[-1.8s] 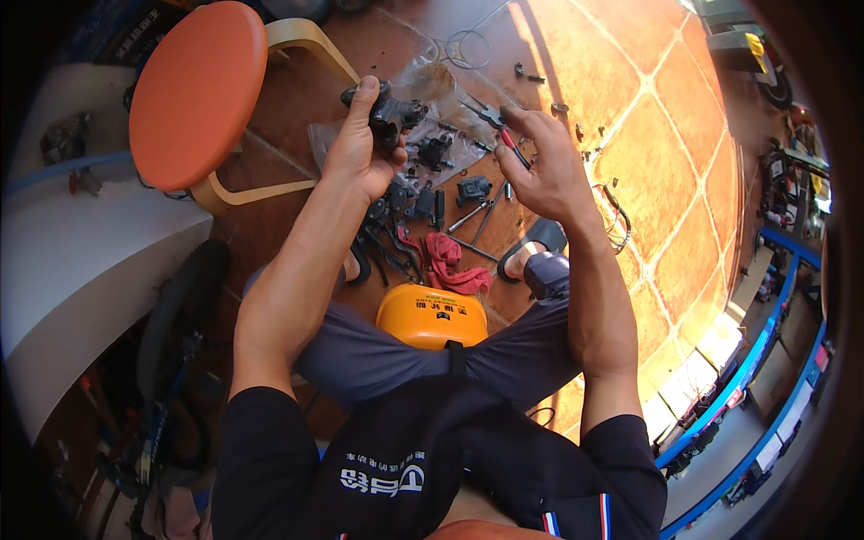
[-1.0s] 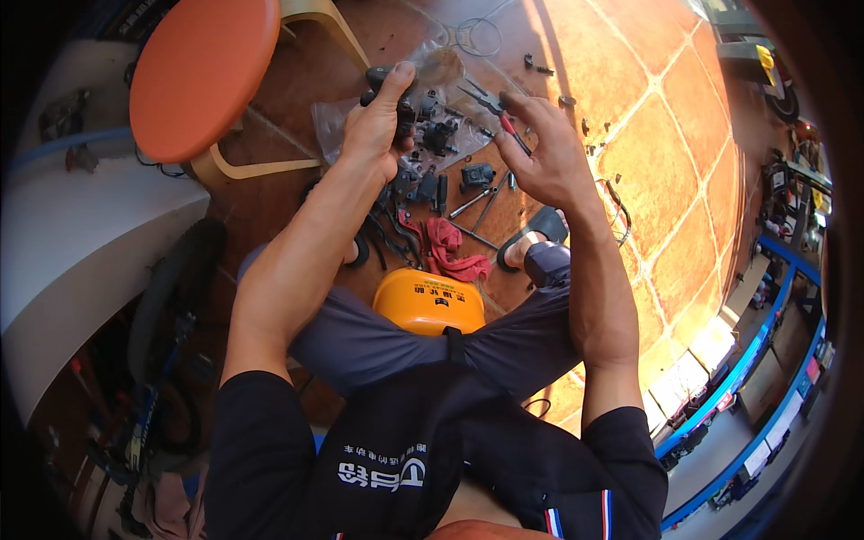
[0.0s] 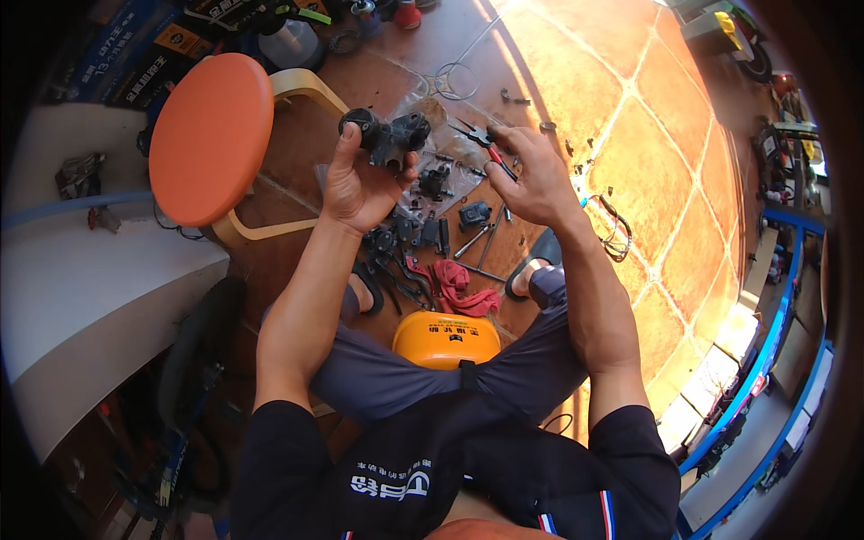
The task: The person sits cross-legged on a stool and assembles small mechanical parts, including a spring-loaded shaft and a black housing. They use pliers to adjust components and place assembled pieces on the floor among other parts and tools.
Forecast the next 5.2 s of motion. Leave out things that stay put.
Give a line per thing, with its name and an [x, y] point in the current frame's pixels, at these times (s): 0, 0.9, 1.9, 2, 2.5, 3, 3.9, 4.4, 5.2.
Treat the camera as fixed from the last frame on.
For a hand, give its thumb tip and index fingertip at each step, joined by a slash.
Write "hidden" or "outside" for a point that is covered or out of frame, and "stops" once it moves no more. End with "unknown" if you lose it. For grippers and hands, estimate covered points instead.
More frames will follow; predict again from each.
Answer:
black housing (brake master cylinder): [386, 136] [355, 145] [364, 138] [364, 138] [358, 141] [361, 144] [339, 140] [347, 136] [347, 141]
red-handled pliers: [487, 144] [486, 152] [478, 159] [477, 159] [477, 162] [476, 162] [475, 164] [473, 169] [523, 241]
left hand: [336, 124]/[395, 123] [311, 121]/[399, 127] [316, 110]/[387, 131] [321, 110]/[388, 127] [306, 114]/[382, 136] [305, 117]/[369, 132] [297, 120]/[372, 124] [295, 119]/[371, 122] [296, 123]/[369, 129]
right hand: [491, 166]/[496, 131] [488, 172]/[492, 134] [483, 177]/[486, 140] [482, 177]/[485, 140] [485, 178]/[485, 142] [484, 181]/[484, 145] [482, 181]/[482, 146] [483, 184]/[481, 152] [508, 243]/[533, 240]

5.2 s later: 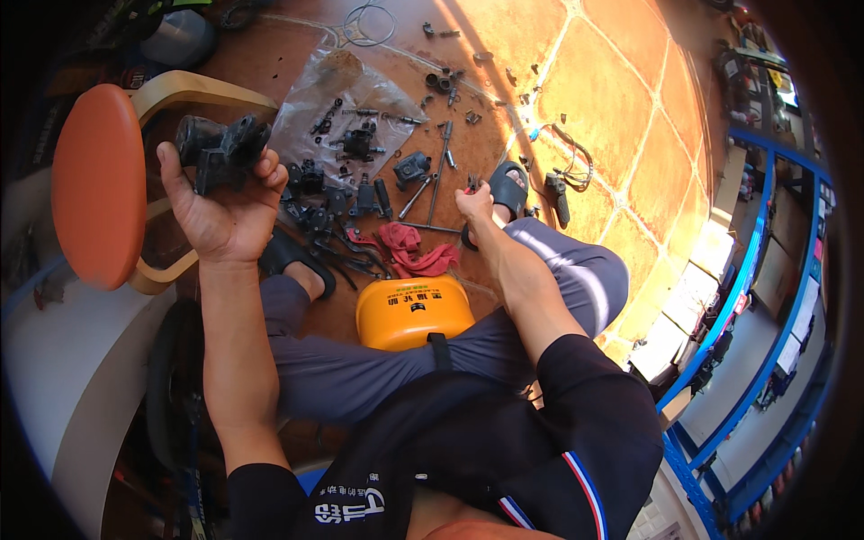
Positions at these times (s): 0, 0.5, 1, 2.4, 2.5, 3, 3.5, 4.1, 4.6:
black housing (brake master cylinder): [223, 148] [254, 160] [313, 147] [341, 147] [342, 149] [345, 160] [346, 161] [313, 146] [263, 142]
red-handled pliers: [473, 185] [454, 192] [453, 225] stops
left hand: [158, 151]/[247, 123] [188, 152]/[266, 138] [294, 134]/[310, 123] [358, 173]/[342, 123] [362, 177]/[344, 128] [362, 186]/[337, 132] unknown
right hand: [457, 190]/[483, 181] [441, 199]/[465, 186] [403, 118]/[398, 87] [374, 164]/[361, 112] [370, 165]/[359, 108] [381, 172]/[353, 112] [385, 171]/[348, 114] [385, 163]/[359, 96] [383, 146]/[370, 92]

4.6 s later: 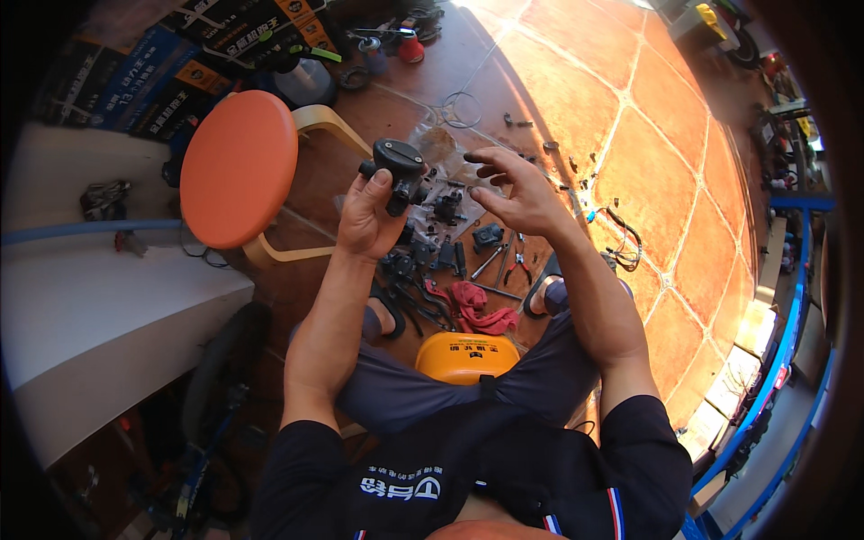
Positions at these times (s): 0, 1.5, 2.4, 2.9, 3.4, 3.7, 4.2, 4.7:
black housing (brake master cylinder): [397, 171] [389, 173] [380, 171] [377, 170] [376, 168] [374, 170] [367, 171] [355, 175]
left hand: [377, 172]/[399, 152] [357, 162]/[391, 153] [343, 158]/[389, 153] [338, 158]/[384, 151] [338, 158]/[380, 148] [335, 158]/[377, 147] [322, 160]/[374, 149] [309, 170]/[375, 144]
right hand: [474, 194]/[469, 156] [473, 197]/[470, 163] [474, 204]/[469, 170] [475, 208]/[469, 175] [474, 208]/[470, 176] [476, 209]/[471, 177] stops

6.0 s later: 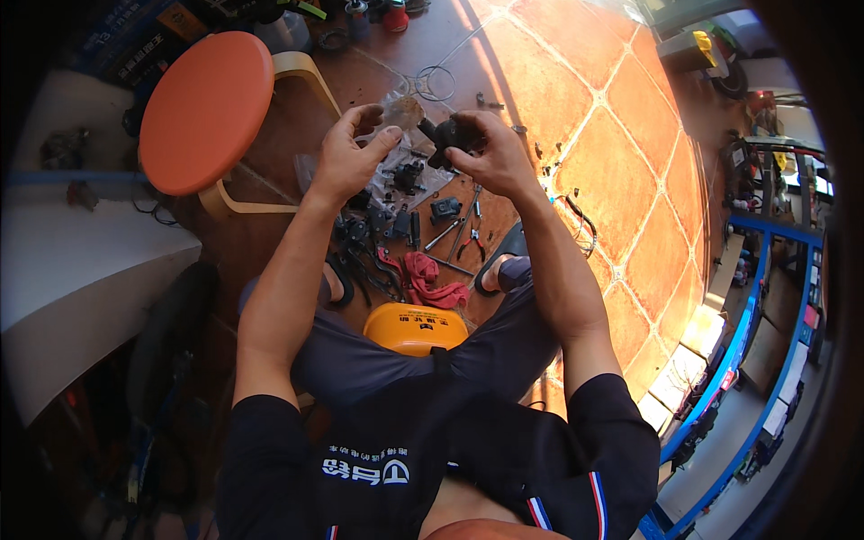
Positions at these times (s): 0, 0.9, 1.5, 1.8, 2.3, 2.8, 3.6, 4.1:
black housing (brake master cylinder): [452, 138] [441, 172] [439, 180] stops
left hand: [398, 129]/[382, 110] [351, 135]/[333, 115] [367, 128]/[350, 108] [385, 128]/[369, 107] [393, 174]/[383, 147] [385, 188]/[379, 164] [396, 234]/[381, 198] [407, 250]/[396, 211]
right hand: [450, 152]/[456, 120] [436, 182]/[450, 170] [509, 148]/[516, 137] [541, 178]/[548, 167] [436, 289]/[435, 270] [395, 267]/[397, 247] [504, 158]/[505, 152] [473, 143]/[477, 131]

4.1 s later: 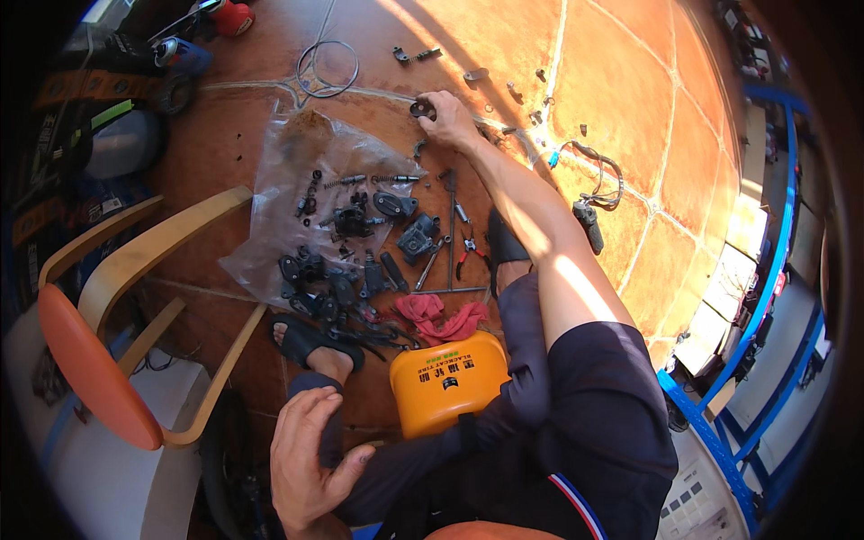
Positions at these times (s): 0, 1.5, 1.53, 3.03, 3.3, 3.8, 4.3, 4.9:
small black cup: [420, 108] [388, 136] stops
right hand: [420, 116]/[419, 97] [439, 134]/[437, 111] [439, 134]/[437, 112] [444, 107]/[427, 99] [440, 109]/[426, 99] [441, 119]/[432, 106] [442, 125]/[434, 109] [427, 143]/[428, 112]

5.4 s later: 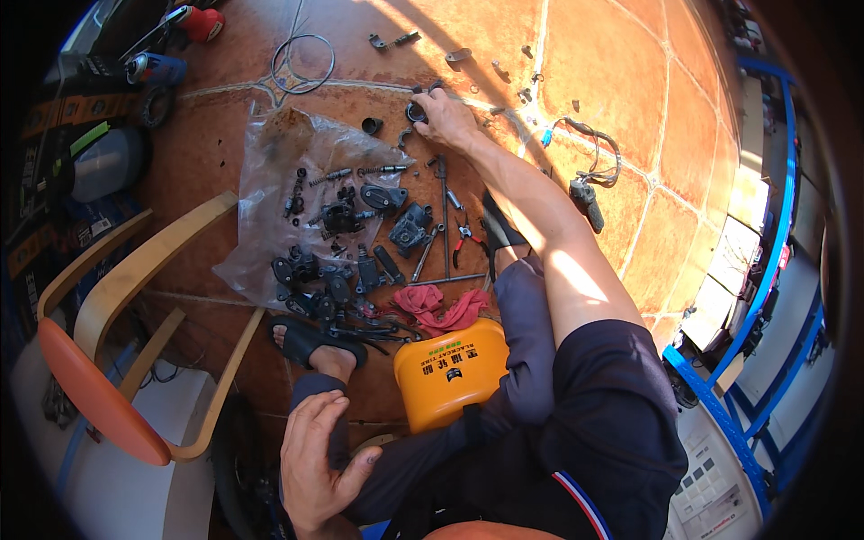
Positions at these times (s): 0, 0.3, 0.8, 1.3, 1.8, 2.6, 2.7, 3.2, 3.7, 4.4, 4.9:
round black cap with metal ring: [416, 112] [415, 107] [419, 95] [404, 111] [399, 121] [399, 121] [399, 121] [399, 121] [399, 121] hidden hidden
spring-loaded shaft: hidden hidden [431, 123] [431, 123] [431, 123] [431, 123] [431, 123] [433, 121] [410, 131] [384, 143] [350, 170]
left hand: [381, 450]/[343, 404] [384, 452]/[340, 404] [384, 452]/[340, 403] [390, 454]/[344, 405] [382, 448]/[342, 399] [387, 436]/[344, 385] [386, 436]/[346, 384] [387, 436]/[345, 384] [379, 435]/[340, 388] [380, 437]/[345, 391] [342, 398]/[309, 364]
right hand: [417, 126]/[415, 101] [417, 121]/[414, 96] [425, 101]/[413, 86] [403, 125]/[399, 98] [441, 86]/[442, 76] [499, 86]/[497, 80] [485, 93]/[485, 88] [423, 132]/[443, 136] [415, 134]/[420, 129] [393, 138]/[395, 126] [362, 159]/[357, 154]

